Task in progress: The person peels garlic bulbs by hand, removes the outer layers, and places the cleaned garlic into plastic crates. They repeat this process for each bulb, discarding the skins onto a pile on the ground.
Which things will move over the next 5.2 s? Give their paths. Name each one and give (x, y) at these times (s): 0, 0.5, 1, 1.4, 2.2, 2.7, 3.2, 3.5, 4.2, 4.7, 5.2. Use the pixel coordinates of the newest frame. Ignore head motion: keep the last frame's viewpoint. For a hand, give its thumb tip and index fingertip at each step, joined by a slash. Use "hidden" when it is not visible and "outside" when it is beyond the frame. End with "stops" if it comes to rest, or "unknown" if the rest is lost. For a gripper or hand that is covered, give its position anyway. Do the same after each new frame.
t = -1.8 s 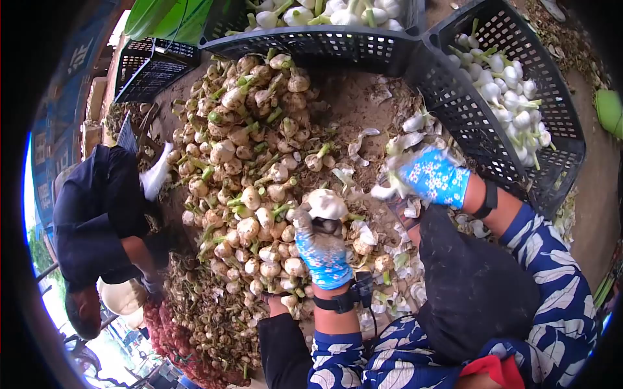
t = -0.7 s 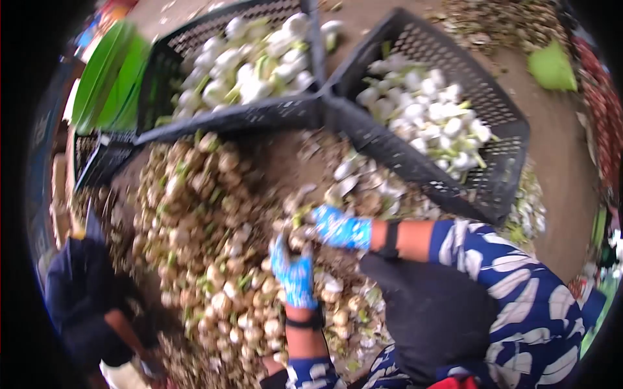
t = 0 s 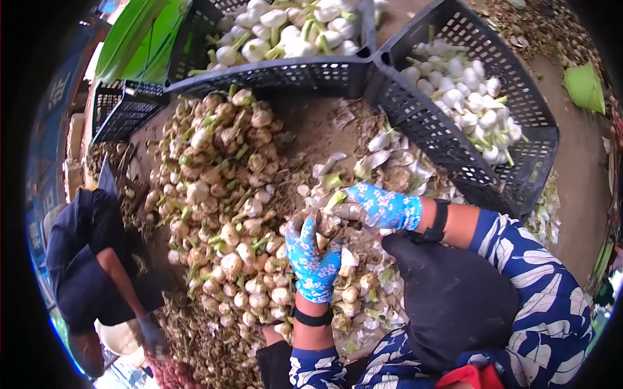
garlic bulb: (325, 222) (341, 235) (314, 235) (313, 228) hidden hidden hidden hidden hidden hidden hidden
garlic bulb: hidden hidden hidden hidden hidden (324, 238) (324, 238) (324, 230) (339, 239) (323, 229) (334, 262)
left hand: (334, 235)/(313, 213) (318, 238)/(330, 219) (298, 239)/(305, 235) (323, 242)/(318, 229) (296, 229)/(284, 215) (337, 242)/(309, 222) (324, 245)/(312, 225) (305, 240)/(309, 224) (327, 247)/(325, 240) (334, 250)/(335, 234) (316, 280)/(312, 281)
right hand: (354, 227)/(324, 208) (353, 231)/(347, 230) (364, 198)/(357, 192) (338, 233)/(336, 222) (357, 219)/(347, 215) (322, 232)/(320, 223) (336, 230)/(330, 224) (344, 229)/(338, 220) (355, 205)/(351, 196) (346, 236)/(344, 225) (359, 225)/(359, 221)

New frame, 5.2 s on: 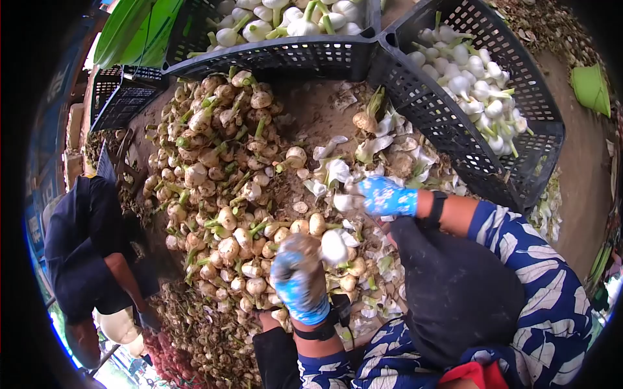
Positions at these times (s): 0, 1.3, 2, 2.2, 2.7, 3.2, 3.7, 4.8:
garlic bulb: hidden (327, 221) (331, 226) (328, 229) (293, 246) (287, 233) (280, 238) (220, 161)
left hand: (313, 266)/(309, 266) (319, 229)/(312, 201) (324, 236)/(318, 211) (332, 234)/(319, 212) (285, 240)/(284, 232) (255, 246)/(268, 217) (293, 231)/(287, 228) (206, 162)/(196, 127)
right hand: (359, 210)/(360, 206) (342, 214)/(334, 206) (340, 215)/(345, 205) (340, 218)/(334, 200) (299, 229)/(291, 223) (334, 210)/(314, 186) (314, 231)/(309, 220) (320, 189)/(313, 173)

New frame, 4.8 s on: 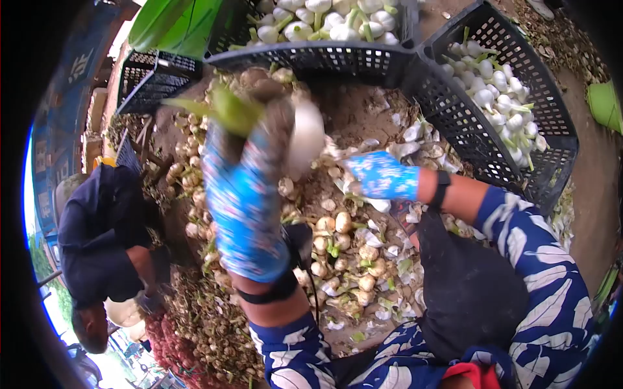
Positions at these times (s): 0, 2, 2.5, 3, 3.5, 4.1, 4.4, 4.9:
garlic bulb: hidden (334, 224) (327, 208) (535, 85) hidden hidden hidden hidden
garlic bulb: hidden hidden hidden hidden (322, 180) (348, 205) (348, 201) (353, 240)
left hand: (292, 131)/(274, 103) (341, 224)/(335, 224) (303, 217)/(311, 200) (365, 233)/(361, 212) (336, 181)/(308, 166) (316, 203)/(341, 190) (361, 217)/(327, 192) (325, 252)/(320, 238)
right hand: (354, 186)/(348, 169) (362, 205)/(365, 198) (390, 213)/(367, 179) (525, 110)/(535, 82) (337, 174)/(345, 168) (367, 188)/(362, 194) (381, 189)/(375, 205) (394, 214)/(394, 209)

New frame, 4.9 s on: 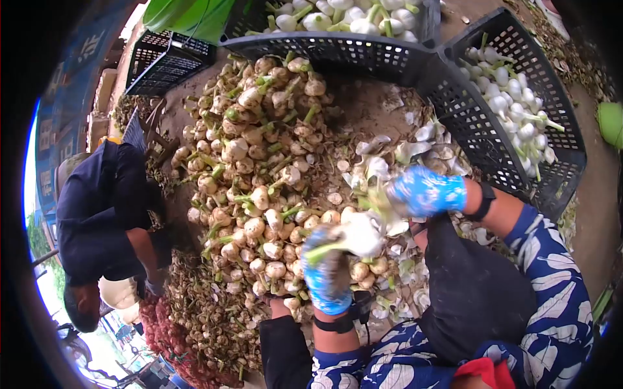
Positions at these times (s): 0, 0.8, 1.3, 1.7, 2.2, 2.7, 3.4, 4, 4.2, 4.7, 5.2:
garlic bulb: hidden hidden (343, 208) (366, 209) (373, 211) (379, 212) (365, 216) (363, 215) (371, 203) (371, 214) (386, 217)
left hand: (334, 245)/(329, 230) (298, 178)/(278, 160) (352, 211)/(339, 194) (374, 221)/(352, 197) (382, 224)/(364, 196) (386, 222)/(374, 198) (369, 211)/(361, 204) (339, 222)/(340, 214) (362, 223)/(365, 214) (366, 241)/(369, 233) (374, 243)/(380, 236)
right hand: (403, 212)/(404, 207) (411, 204)/(404, 192) (355, 206)/(344, 179) (369, 199)/(368, 196) (389, 204)/(378, 196) (386, 201)/(384, 200) (393, 223)/(393, 214) (424, 203)/(415, 185) (391, 215)/(384, 195) (404, 185)/(404, 176) (393, 199)/(391, 189)

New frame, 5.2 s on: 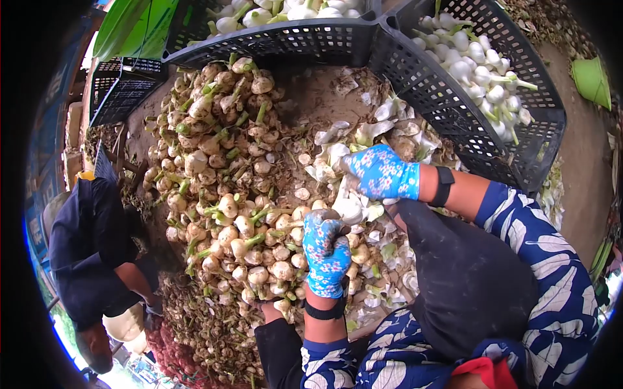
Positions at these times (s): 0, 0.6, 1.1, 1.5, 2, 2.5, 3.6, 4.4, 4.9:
garlic bulb: (348, 208) (541, 109) hidden hidden hidden hidden hidden hidden hidden
garlic bulb: hidden hidden (338, 206) (332, 210) (320, 219) (266, 220) hidden hidden hidden
garlic bulb: hidden hidden hidden hidden hidden hidden (322, 205) (325, 199) (371, 238)
left hand: (339, 237)/(343, 229) (387, 191)/(349, 156) (349, 213)/(320, 197) (345, 215)/(319, 196) (324, 211)/(325, 205) (239, 228)/(253, 212) (338, 211)/(305, 199) (304, 208)/(310, 197) (350, 238)/(352, 239)
right hand: (356, 187)/(352, 176) (384, 187)/(371, 175) (342, 194)/(330, 190) (347, 198)/(341, 194) (355, 231)/(351, 220) (440, 232)/(430, 229) (327, 200)/(326, 190) (342, 194)/(331, 189) (358, 197)/(360, 190)

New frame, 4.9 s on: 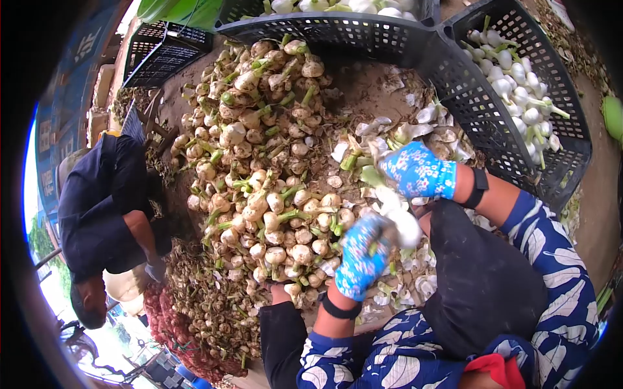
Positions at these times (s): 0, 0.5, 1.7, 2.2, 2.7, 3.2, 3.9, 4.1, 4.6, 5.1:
garlic bulb: (404, 230) (315, 143) (339, 127) stops
garlic bulb: hidden hidden (357, 194) (356, 207) (363, 196) (354, 197) (300, 193) (315, 99) hidden hidden
garlic bulb: hidden hidden hidden hidden hidden hidden hidden hidden (279, 194) (361, 204)
left hand: (386, 227)/(387, 229) (281, 164)/(289, 143) (375, 205)/(342, 186) (331, 191)/(354, 186) (366, 190)/(360, 186) (350, 192)/(352, 193) (269, 214)/(280, 201) (270, 156)/(265, 130) (290, 200)/(274, 185) (383, 209)/(346, 184)
right hand: (394, 191)/(398, 184) (421, 165)/(422, 149) (368, 188)/(365, 184) (381, 196)/(371, 196) (386, 189)/(379, 180) (389, 205)/(381, 181) (437, 211)/(418, 201) (442, 164)/(425, 143) (380, 193)/(366, 178) (373, 195)/(370, 188)

